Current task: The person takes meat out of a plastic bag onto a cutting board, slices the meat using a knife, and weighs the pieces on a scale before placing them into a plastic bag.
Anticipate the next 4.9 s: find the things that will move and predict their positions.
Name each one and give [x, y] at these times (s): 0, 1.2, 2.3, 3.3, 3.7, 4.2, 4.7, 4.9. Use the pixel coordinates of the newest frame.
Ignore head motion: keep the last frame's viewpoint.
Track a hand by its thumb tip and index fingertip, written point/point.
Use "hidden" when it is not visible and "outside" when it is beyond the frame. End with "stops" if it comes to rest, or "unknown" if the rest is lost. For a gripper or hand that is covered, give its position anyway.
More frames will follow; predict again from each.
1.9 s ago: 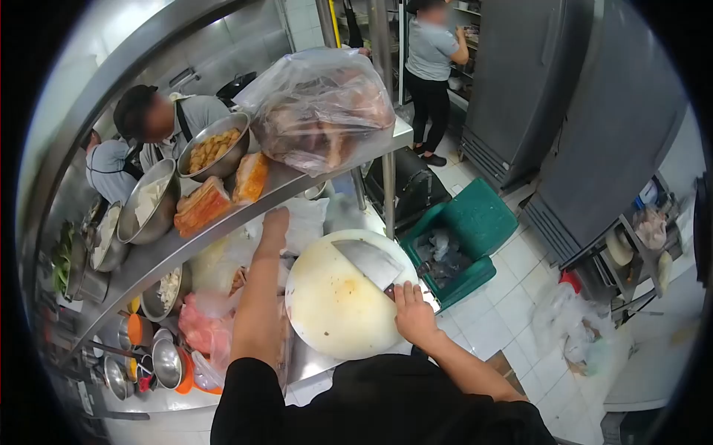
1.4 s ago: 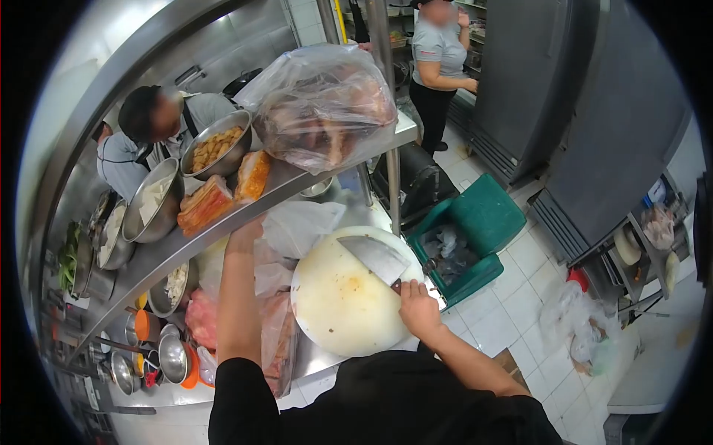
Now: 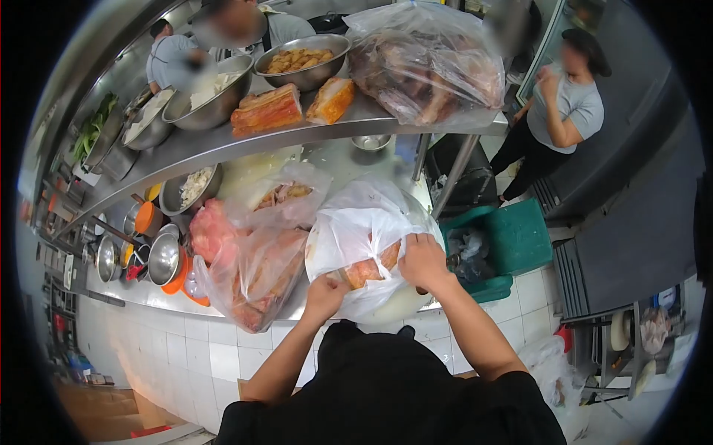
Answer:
cleaver knife with brown handle: [405, 235] [405, 235] [405, 235] [427, 212] [375, 244] [376, 235] [373, 231] [363, 222]
white plastic bag: [368, 231] [419, 192] [450, 257] hidden hidden [466, 263] stops
browned pork slab: [368, 267] [373, 273] [368, 256] [375, 252] [367, 262] [369, 264] stops
left hand: [343, 285]/[338, 284] [320, 291]/[353, 264] [347, 311]/[358, 263] [356, 278]/[318, 268] [354, 255]/[337, 224] [358, 258]/[346, 230] stops
right hand: [404, 255]/[411, 241] [475, 187]/[468, 175] [459, 280]/[456, 278] [449, 254]/[450, 231] [404, 274]/[391, 251] [386, 246]/[380, 232] [378, 227]/[369, 223] [362, 216]/[360, 215]

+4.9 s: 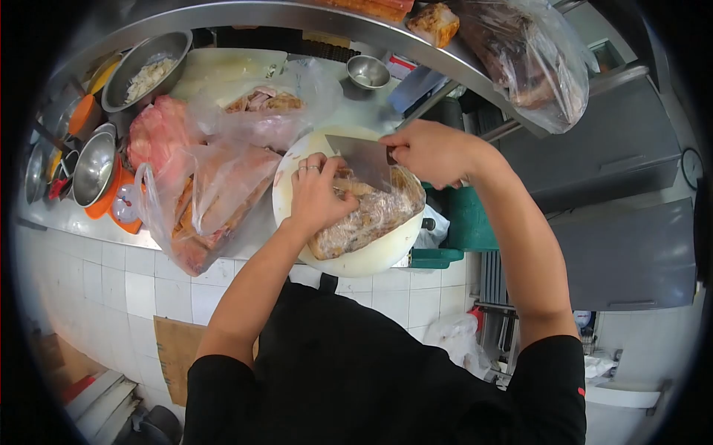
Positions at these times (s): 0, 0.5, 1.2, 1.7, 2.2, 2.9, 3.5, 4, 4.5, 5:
cleaver knife with brown handle: [365, 160] [360, 176] [371, 203] [363, 190] [379, 207] [381, 215] [366, 191] [391, 232] [382, 192] [378, 204]
browned pork slab: [365, 211] [355, 217] [353, 207] [372, 213] [385, 219] [389, 222] [372, 241] [360, 251] [367, 258] [370, 247]
left hand: [346, 197]/[341, 165] [346, 197]/[341, 168] [344, 198]/[338, 166] [347, 198]/[340, 168] [350, 202]/[341, 172] [351, 205]/[340, 173] [348, 206]/[335, 175] [338, 217]/[311, 192] [340, 276]/[324, 201] [356, 252]/[318, 213]
right hand: [403, 158]/[386, 154] [394, 191]/[381, 177] [395, 223]/[389, 204] [380, 248]/[379, 211] [400, 241]/[388, 204] [411, 264]/[393, 226] [396, 244]/[383, 207] [425, 262]/[412, 234] [418, 212]/[406, 187] [407, 243]/[401, 205]

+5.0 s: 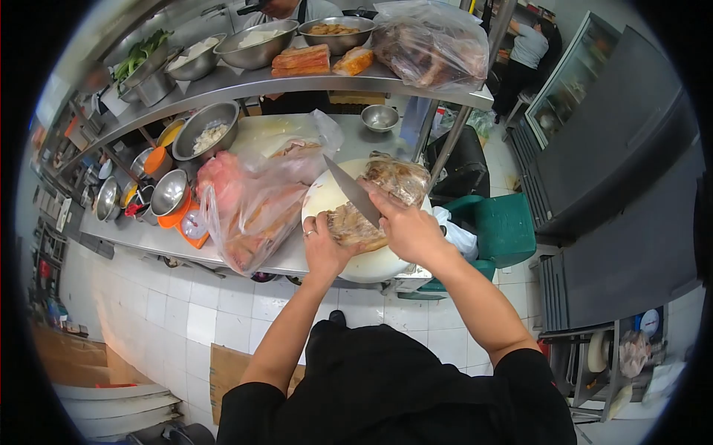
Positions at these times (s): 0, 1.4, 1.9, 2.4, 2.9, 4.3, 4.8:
cleaver knife with brown handle: [356, 195] [429, 303] [432, 296] [437, 299] [470, 319] [458, 236] [473, 225]
browned pork slab: [353, 227] [363, 222] [371, 206] [362, 200] [362, 200] [363, 211] [364, 203]
clear cling film: hidden [372, 219] [366, 203] [395, 176] [500, 193] hidden hidden
left hand: [360, 247]/[324, 214] [344, 252]/[341, 250] [356, 186]/[348, 191] [427, 122]/[424, 137] [535, 131]/[530, 137] [339, 241]/[335, 212] [375, 235]/[346, 202]
right hand: [382, 221]/[372, 191] [458, 332]/[455, 308] [459, 328]/[457, 304] [459, 333]/[460, 310] [480, 356]/[486, 335] [459, 241]/[459, 242] [489, 284]/[493, 254]

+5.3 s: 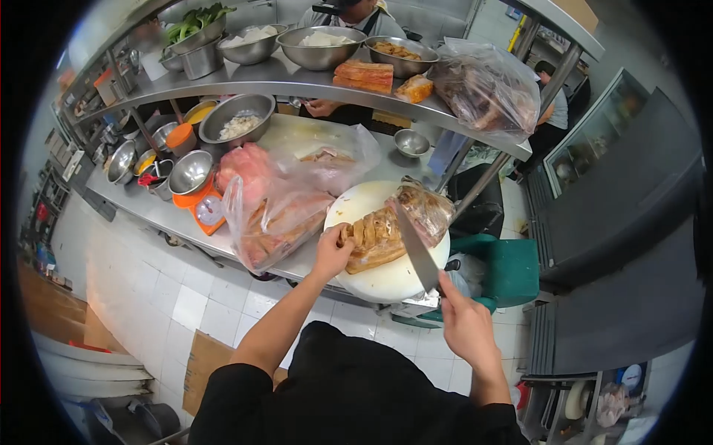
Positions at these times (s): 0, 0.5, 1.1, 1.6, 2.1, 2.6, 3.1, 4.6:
cleaver knife with brown handle: [417, 249] [379, 250] [381, 240] [363, 232] [370, 243] [379, 261] [369, 244] [381, 237]
browned pork slab: [374, 240] [371, 242] [374, 237] [372, 236] [388, 243] [387, 246] [384, 244] [390, 228]
left hand: [350, 240]/[346, 224] [361, 249]/[356, 231] [361, 245]/[357, 232] [361, 247]/[357, 232] [365, 253]/[363, 238] [366, 259]/[364, 241] [364, 262]/[352, 235] [348, 261]/[345, 220]
right hand: [446, 304]/[442, 273] [418, 277]/[407, 253] [414, 242]/[401, 235] [388, 247]/[379, 239] [398, 276]/[390, 249] [404, 295]/[389, 262] [392, 279]/[386, 252] [406, 276]/[402, 248]

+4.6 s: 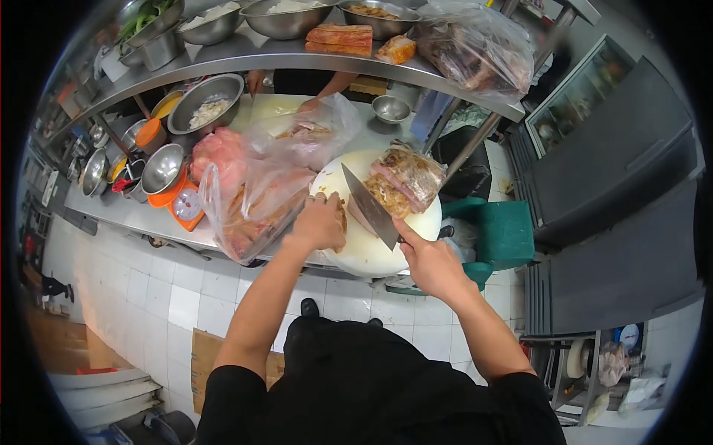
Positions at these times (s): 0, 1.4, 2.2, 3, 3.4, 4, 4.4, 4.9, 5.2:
cleaver knife with brown handle: [372, 209] [349, 221] [362, 211] [352, 211] [358, 212] [353, 217] [357, 221] [352, 224] [347, 223]
small pork chunk: [332, 220] [335, 231] [336, 227] [339, 225] [339, 226] [338, 226] [320, 206] [292, 209] [163, 145]
left hand: [337, 238]/[329, 194] [333, 219]/[333, 208] [336, 240]/[330, 215] [340, 237]/[342, 215] [341, 237]/[342, 215] [340, 234]/[339, 213] [323, 212]/[316, 194] [290, 221]/[289, 196] [168, 147]/[158, 140]
right hand: [403, 249]/[395, 219] [381, 254]/[364, 225] [395, 245]/[386, 215] [382, 238]/[372, 212] [404, 245]/[386, 216] [382, 245]/[369, 218] [386, 255]/[381, 226] [378, 266]/[374, 233] [370, 269]/[370, 236]

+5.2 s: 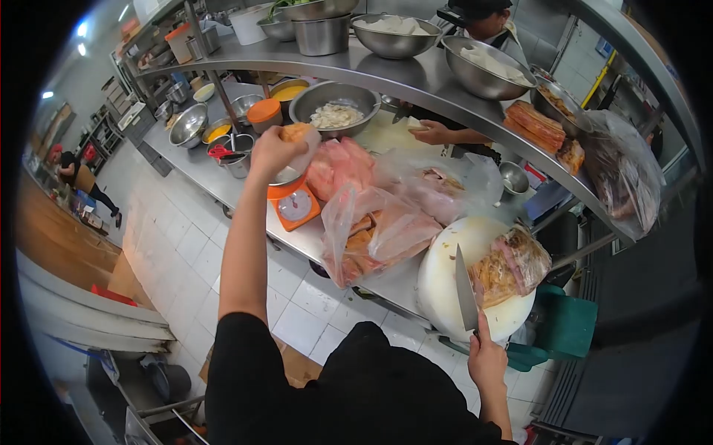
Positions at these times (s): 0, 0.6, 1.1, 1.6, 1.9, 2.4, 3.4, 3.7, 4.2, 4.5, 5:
cleaver knife with brown handle: [466, 293] [464, 291] [463, 289] [468, 290] [470, 289] [473, 289] [476, 291] [498, 308] [467, 322] [468, 319] [515, 307]
browned pork slab: [495, 279] [495, 279] [495, 279] [495, 279] [495, 279] [495, 279] [495, 279] [495, 279] [493, 282] [505, 288] [480, 281]
small pork chunk: [299, 142] [281, 164] [283, 165] [343, 163] [366, 222] [382, 222] [412, 222] hidden hidden hidden hidden
clear plastic bag of pork pieces: [373, 234] [373, 234] [373, 234] [373, 234] [373, 234] [391, 231] [390, 236] [408, 238] [416, 240] stops
left hand: [307, 148]/[291, 133] [289, 168]/[269, 155] [287, 171]/[272, 153] [347, 170]/[337, 153] [368, 234]/[358, 212] [418, 209]/[412, 184] [413, 232]/[417, 220] [429, 217]/[424, 202] [494, 275]/[482, 268] [506, 287]/[496, 282] [474, 273]/[471, 262]
right hand: [471, 340]/[484, 312] [469, 341]/[481, 312] [468, 340]/[480, 313] [472, 338]/[484, 311] [477, 337]/[488, 311] [477, 337]/[491, 310] [480, 339]/[493, 312] [503, 359]/[517, 332] [481, 354]/[482, 331] [481, 343]/[483, 322] [529, 334]/[533, 313]

